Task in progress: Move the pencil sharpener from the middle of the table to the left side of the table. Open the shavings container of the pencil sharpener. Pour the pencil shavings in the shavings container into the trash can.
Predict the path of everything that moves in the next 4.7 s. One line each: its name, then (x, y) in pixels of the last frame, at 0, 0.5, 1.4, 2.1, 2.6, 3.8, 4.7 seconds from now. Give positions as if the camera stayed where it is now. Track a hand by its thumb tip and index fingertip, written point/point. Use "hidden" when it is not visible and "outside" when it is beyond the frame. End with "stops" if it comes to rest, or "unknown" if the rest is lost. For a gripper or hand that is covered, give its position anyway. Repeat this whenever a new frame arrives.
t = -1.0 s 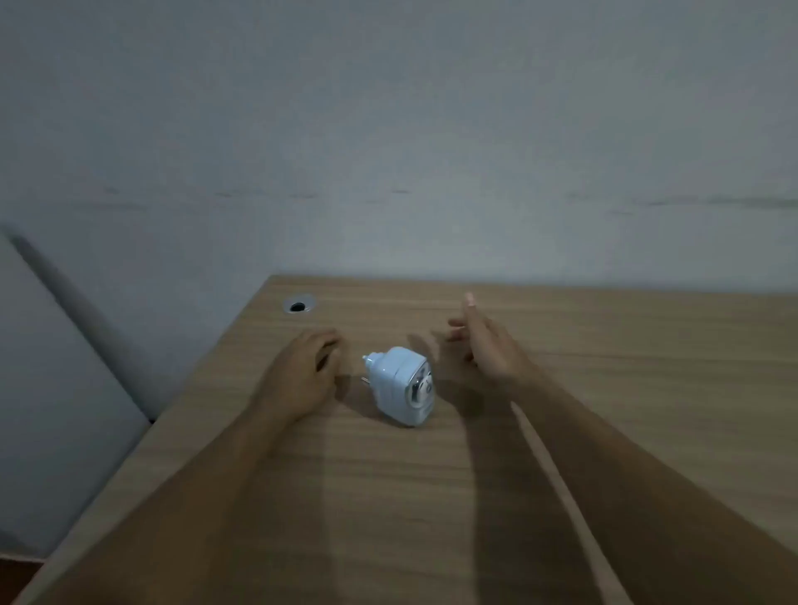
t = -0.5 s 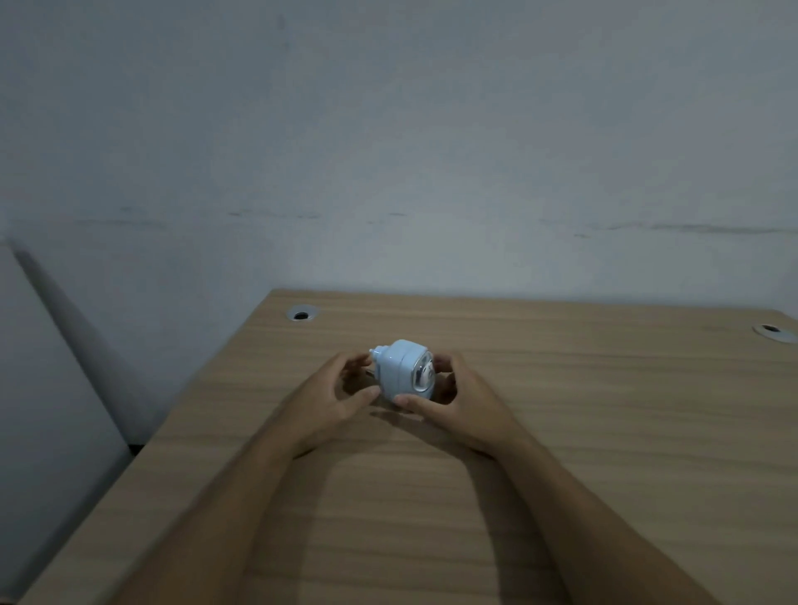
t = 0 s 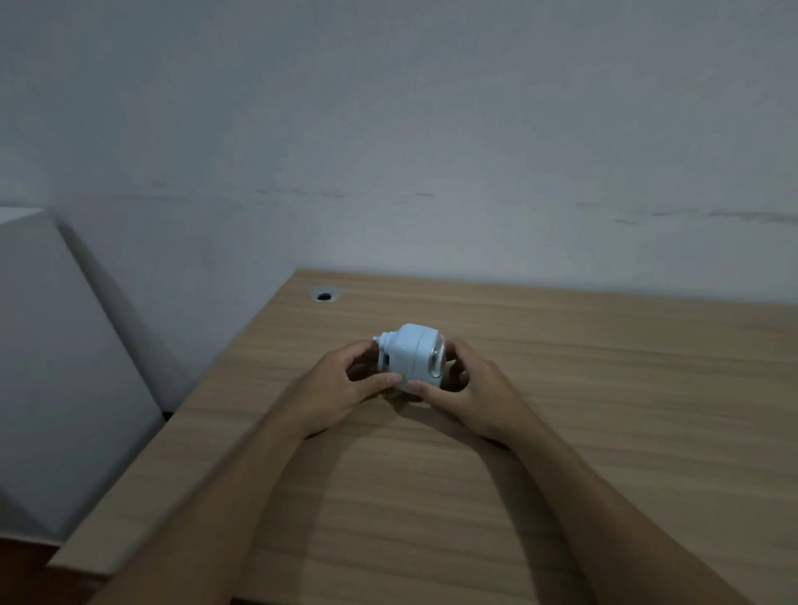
light blue pencil sharpener: (414, 357) (284, 379) (279, 385) (278, 384) (284, 384) stops
translucent blue shavings container: hidden hidden hidden hidden (231, 421) (89, 520) outside
left hand: (393, 377)/(396, 348) (272, 412)/(270, 377) (245, 417)/(237, 378) (262, 424)/(265, 384) (208, 440)/(212, 398) (36, 572)/(56, 505) outside
right hand: (412, 384)/(429, 355) (287, 412)/(296, 372) (278, 420)/(285, 375) (284, 418)/(286, 377) (294, 417)/(294, 377) (185, 534)/(217, 495) outside

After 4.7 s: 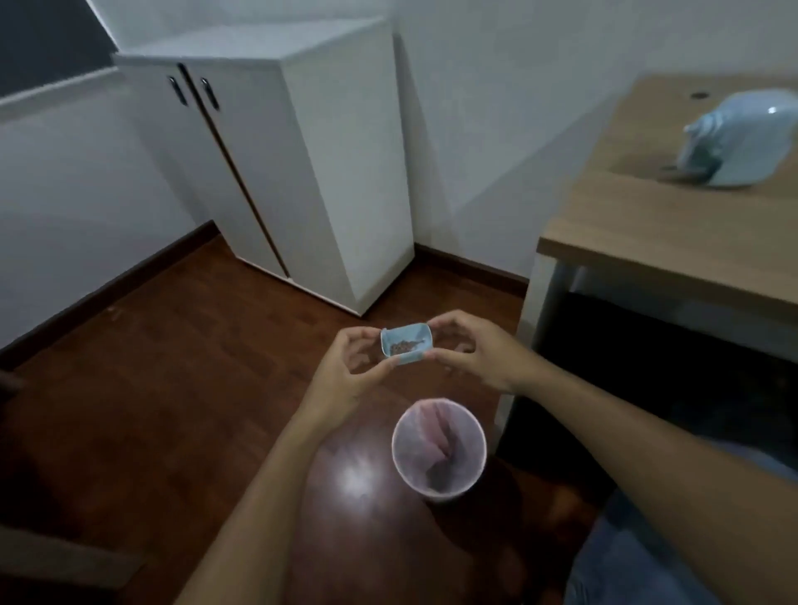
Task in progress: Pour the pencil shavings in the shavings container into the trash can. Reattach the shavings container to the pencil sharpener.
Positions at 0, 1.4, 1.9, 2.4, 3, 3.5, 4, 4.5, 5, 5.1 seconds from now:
light blue pencil sharpener: (746, 136) (746, 136) (746, 136) (746, 136) (746, 136) (746, 136) (734, 148) (720, 158) (733, 157) (748, 145)
translucent blue shavings container: (407, 342) (441, 447) (442, 445) (447, 431) (412, 274) (552, 175) (699, 186) (683, 173) hidden hidden
left hand: (397, 363)/(378, 337) (429, 430)/(431, 462) (428, 429)/(432, 461) (433, 455)/(433, 428) (401, 288)/(396, 254) (535, 190)/(525, 165) (687, 198)/(659, 165) (669, 189)/(657, 157) (781, 174)/(705, 125) (781, 162)/(713, 113)
right hand: (428, 357)/(428, 330) (461, 430)/(461, 453) (457, 425)/(462, 454) (457, 455)/(464, 425) (424, 287)/(428, 260) (603, 148)/(590, 139) (778, 141)/(797, 110) (758, 166)/(756, 138) (763, 167)/(779, 137) (781, 153)/(795, 124)

